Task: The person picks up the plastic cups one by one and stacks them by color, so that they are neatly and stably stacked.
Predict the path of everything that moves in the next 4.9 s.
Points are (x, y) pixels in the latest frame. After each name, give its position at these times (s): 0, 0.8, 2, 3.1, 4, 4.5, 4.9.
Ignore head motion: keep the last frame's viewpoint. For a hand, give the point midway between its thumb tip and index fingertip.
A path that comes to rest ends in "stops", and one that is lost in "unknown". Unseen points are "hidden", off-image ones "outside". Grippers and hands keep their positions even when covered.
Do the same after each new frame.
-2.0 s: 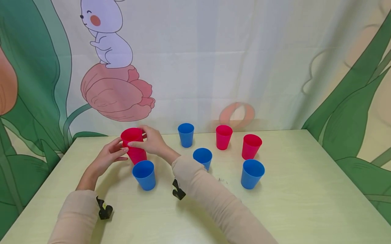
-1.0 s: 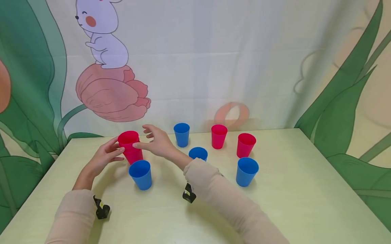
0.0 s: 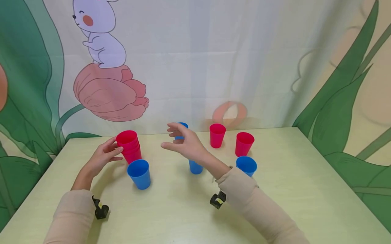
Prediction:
red plastic cup: (244, 144) (244, 144) (244, 144) (244, 144) (244, 142) (242, 138) (239, 135)
right hand: (167, 133) (207, 140) (246, 137) (243, 138) (243, 135) (242, 131) (238, 128)

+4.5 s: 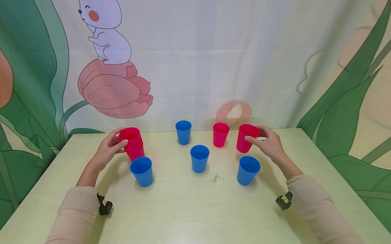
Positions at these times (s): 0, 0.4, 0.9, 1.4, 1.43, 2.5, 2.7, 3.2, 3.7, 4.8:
red plastic cup: (247, 138) (243, 135) (236, 130) (223, 126) (222, 125) (197, 115) (191, 115) (177, 114) (162, 113) (137, 117)
right hand: (246, 131) (242, 128) (236, 122) (223, 119) (223, 118) (202, 108) (196, 107) (182, 107) (168, 105) (144, 112)

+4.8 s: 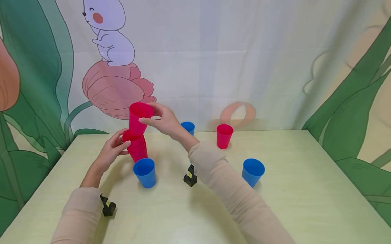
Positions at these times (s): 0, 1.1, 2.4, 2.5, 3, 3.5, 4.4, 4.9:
red plastic cup: (141, 119) (132, 132) (133, 135) stops
right hand: (147, 113) (138, 127) (154, 126) (157, 125) (173, 124) (193, 124) (226, 130) (225, 129)

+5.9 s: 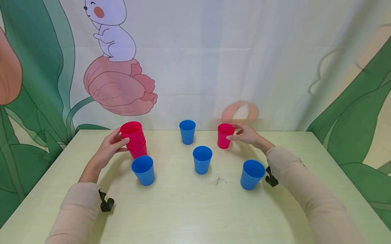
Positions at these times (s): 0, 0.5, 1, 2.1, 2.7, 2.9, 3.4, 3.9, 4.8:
red plastic cup: (225, 136) (226, 136) (231, 133) (233, 126) (223, 125) (218, 124) (202, 119) (185, 116) (156, 107)
right hand: (225, 129) (224, 129) (229, 127) (233, 119) (223, 119) (219, 118) (205, 113) (189, 110) (163, 104)

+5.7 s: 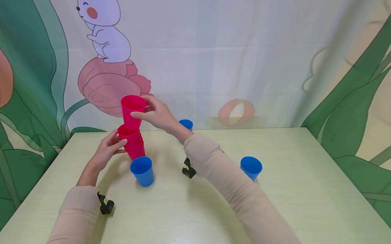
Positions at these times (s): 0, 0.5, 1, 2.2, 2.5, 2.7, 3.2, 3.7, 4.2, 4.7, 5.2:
red plastic cup: (133, 113) (127, 119) (128, 126) (128, 130) stops
blue plastic cup: (251, 167) (251, 167) (251, 167) (251, 167) (251, 167) (251, 167) (251, 167) (251, 167) (251, 167) (251, 167) (256, 174)
left hand: (132, 132) (132, 132) (132, 132) (133, 132) (132, 132) (132, 131) (124, 136) (130, 147) (140, 157) (148, 161) (149, 163)
right hand: (140, 108) (133, 114) (134, 123) (151, 128) (165, 129) (174, 131) (198, 138) (221, 147) (239, 156) (248, 159) (247, 161)

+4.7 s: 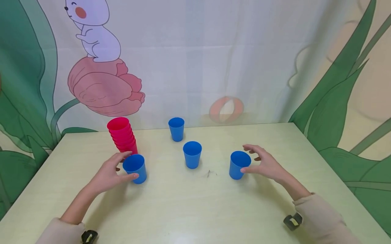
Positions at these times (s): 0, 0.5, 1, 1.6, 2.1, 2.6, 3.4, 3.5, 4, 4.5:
blue plastic cup: (135, 168) (136, 170) (144, 167) (168, 159) (188, 153) (204, 147) (230, 141) (233, 141) (238, 142) (238, 145)
left hand: (140, 159) (141, 160) (148, 159) (171, 152) (189, 145) (204, 141) (228, 136) (231, 136) (236, 136) (234, 140)

